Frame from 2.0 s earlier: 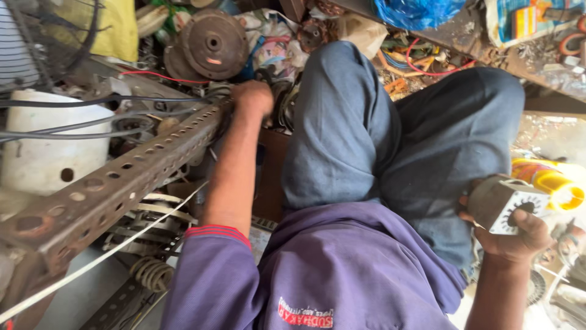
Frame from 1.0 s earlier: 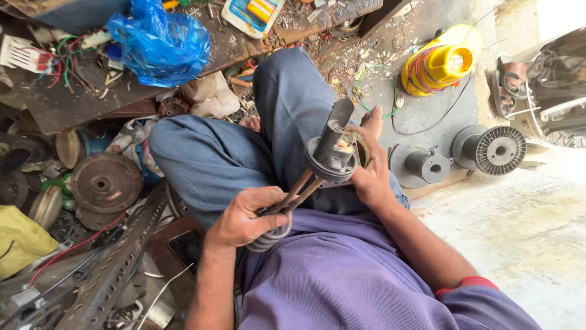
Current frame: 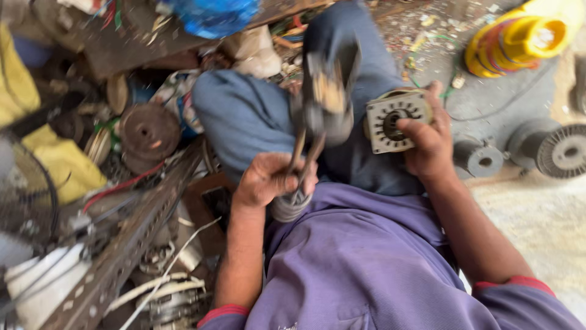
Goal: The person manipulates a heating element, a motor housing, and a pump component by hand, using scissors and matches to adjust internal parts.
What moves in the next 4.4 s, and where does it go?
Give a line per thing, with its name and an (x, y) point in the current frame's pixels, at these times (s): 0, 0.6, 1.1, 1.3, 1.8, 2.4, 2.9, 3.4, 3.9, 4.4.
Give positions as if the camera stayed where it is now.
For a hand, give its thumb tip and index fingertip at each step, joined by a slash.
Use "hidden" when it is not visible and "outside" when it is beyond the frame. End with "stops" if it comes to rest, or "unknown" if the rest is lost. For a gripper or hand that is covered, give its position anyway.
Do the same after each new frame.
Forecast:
coiled immersion heating element: (309, 142) (230, 124) (248, 124) (262, 128) (295, 164) (303, 151) (297, 165) (291, 159) (287, 157) (285, 164)
metal motor stator: (398, 121) (389, 158) (380, 187) (371, 186) (387, 136) stops
left hand: (293, 183)/(307, 166) (256, 157)/(241, 115) (269, 159)/(273, 132) (277, 162)/(286, 142) (271, 192)/(252, 144) (343, 157)/(274, 97) (342, 175)/(281, 135) (276, 160)/(267, 136) (265, 154)/(259, 139) (276, 182)/(270, 166)
right hand: (408, 125)/(405, 92) (402, 164)/(386, 132) (381, 190)/(389, 149) (367, 177)/(363, 135) (289, 184)/(278, 178) (297, 181)/(283, 157) (300, 193)/(281, 170) (285, 176)/(272, 159) (281, 173)/(263, 158) (284, 182)/(266, 163)

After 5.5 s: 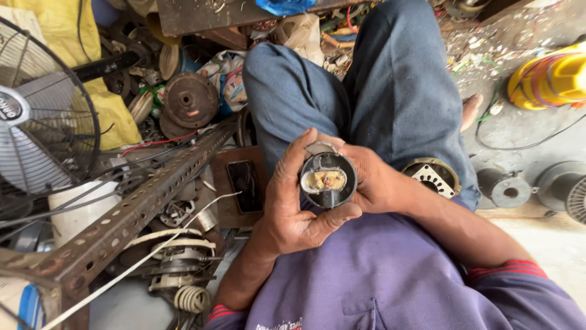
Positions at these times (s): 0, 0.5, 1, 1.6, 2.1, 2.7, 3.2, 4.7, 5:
coiled immersion heating element: (327, 180) (333, 173) (341, 167) (350, 168) (365, 173) (365, 173) (372, 177) (334, 181) (308, 165)
left hand: (358, 215)/(305, 134) (366, 215)/(334, 137) (371, 204)/(338, 132) (375, 210)/(351, 135) (387, 212)/(367, 146) (388, 212)/(372, 139) (381, 212)/(377, 142) (360, 216)/(339, 149) (335, 213)/(287, 125)
right hand: (325, 198)/(311, 168) (352, 190)/(357, 156) (351, 180)/(349, 153) (358, 178)/(369, 162) (389, 178)/(388, 168) (405, 187)/(416, 166) (378, 211)/(389, 194) (414, 174)/(433, 151) (434, 144)/(456, 122)

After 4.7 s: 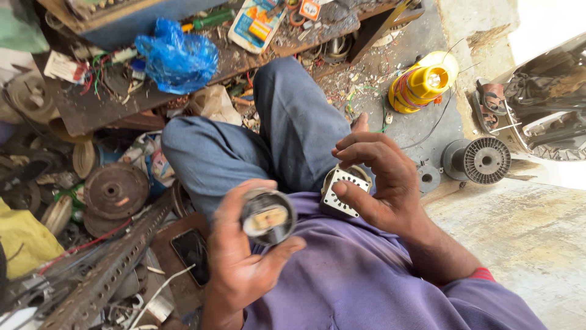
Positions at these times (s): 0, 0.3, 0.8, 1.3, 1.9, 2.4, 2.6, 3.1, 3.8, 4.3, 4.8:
coiled immersion heating element: (267, 217) (234, 213) (279, 184) (216, 213) (169, 181) (162, 186) (156, 178) (159, 179) (182, 160) (344, 106) (353, 67)
metal motor stator: (346, 191) (346, 191) (346, 191) (346, 191) (346, 191) (346, 191) (346, 191) (346, 191) (346, 191) (346, 191) (339, 220)
left hand: (304, 241)/(262, 185) (277, 251)/(198, 181) (181, 222)/(248, 212) (123, 297)/(99, 202) (198, 183)/(196, 161) (212, 186)/(195, 177) (211, 184)/(192, 177) (230, 195)/(196, 163) (248, 220)/(192, 158) (298, 181)/(309, 168) (333, 197)/(331, 192)
right hand: (334, 184)/(341, 160) (341, 153)/(350, 130) (319, 171)/(331, 119) (357, 196)/(337, 127) (331, 188)/(303, 144) (339, 172)/(293, 154) (305, 204)/(269, 181) (291, 168)/(245, 175) (284, 199)/(239, 185) (381, 176)/(320, 174) (398, 181)/(333, 176)

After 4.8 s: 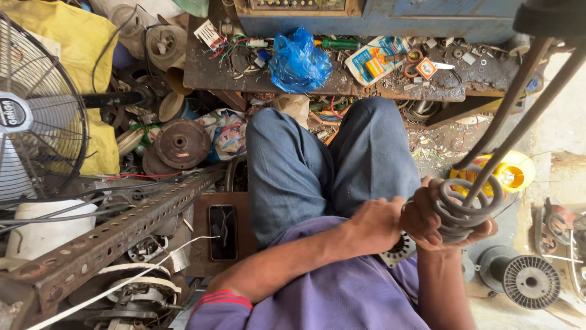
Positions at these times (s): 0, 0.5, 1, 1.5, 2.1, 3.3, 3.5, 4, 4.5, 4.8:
coiled immersion heating element: (508, 115) (476, 119) (409, 131) (382, 116) (370, 119) (309, 150) stops
metal motor stator: (396, 246) (248, 107) (234, 58) (258, 30) stops
orange-handled scissors: (417, 65) (417, 65) (417, 65) (417, 65) (417, 65) (417, 65) (436, 64) (455, 61) (455, 52) (432, 58)
orange and white matchbox: (426, 68) (426, 68) (426, 68) (426, 68) (426, 68) (456, 55) (449, 53) (421, 40) (439, 18) (439, 18)
left hand: (399, 224)/(398, 219) (240, 109)/(237, 102) (225, 54)/(213, 63) (286, 99)/(257, 79) (399, 187)/(407, 151) (317, 161)/(325, 163) stops
right hand: (498, 229)/(436, 197) (475, 219)/(430, 198) (448, 215)/(408, 197) (423, 197)/(389, 180) (428, 208)/(384, 183) (458, 68)/(468, 48) (446, 65)/(452, 49) (426, 67)/(428, 51) (434, 68)/(431, 51) (417, 68)/(415, 56)

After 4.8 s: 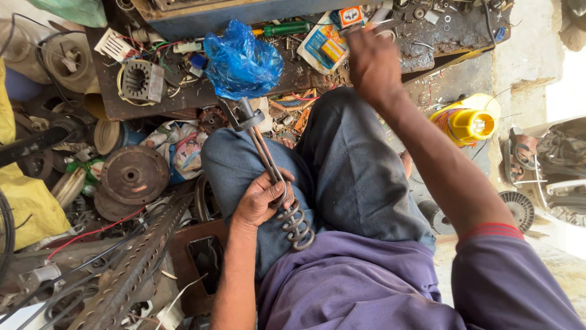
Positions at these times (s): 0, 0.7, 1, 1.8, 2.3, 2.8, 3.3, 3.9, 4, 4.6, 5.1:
coiled immersion heating element: (270, 168) (271, 167) (256, 128) (364, 134) (358, 132) (346, 141) (405, 169) (469, 267) (470, 258) (565, 221) (523, 149)
orange-handled scissors: (366, 37) (289, 61) (305, 36) stops
left hand: (279, 183)/(290, 179) (279, 182)/(288, 175) (303, 168)/(307, 160) (402, 155)/(406, 150) (383, 169)/(376, 171) (379, 165)/(380, 154) (389, 175)/(389, 167) (449, 258)/(468, 247) (445, 252)/(467, 242) (311, 134)/(308, 124) (267, 198)/(264, 191)
right hand: (354, 52)/(348, 40) (300, 78)/(290, 57) (325, 207)/(302, 180) (349, 212)/(347, 181) (330, 202)/(331, 181) (315, 190)/(324, 158) (407, 211)/(434, 159) (446, 276)/(526, 270) (445, 270)/(523, 261) (556, 213)/(585, 216) (520, 147)/(536, 150)

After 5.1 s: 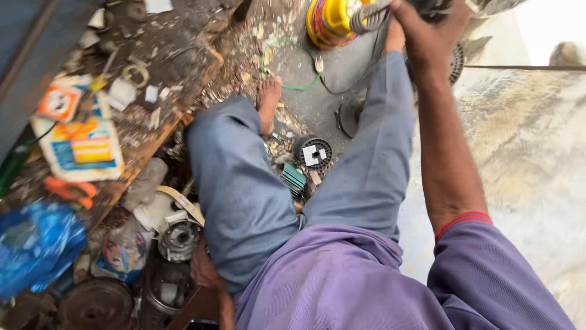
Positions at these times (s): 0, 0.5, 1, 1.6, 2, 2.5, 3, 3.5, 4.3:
coiled immersion heating element: (403, 7) (396, 22) (386, 42) (370, 104) (369, 84) (373, 73) (361, 66) (369, 64) (296, 50)
left hand: (209, 250)/(204, 241) (177, 255)/(172, 253) (209, 222)/(200, 220) (209, 210)/(188, 203) (336, 99)/(324, 57) (351, 88)/(341, 69) (343, 89)/(332, 68) (332, 93)/(328, 60) (256, 74)/(257, 45)

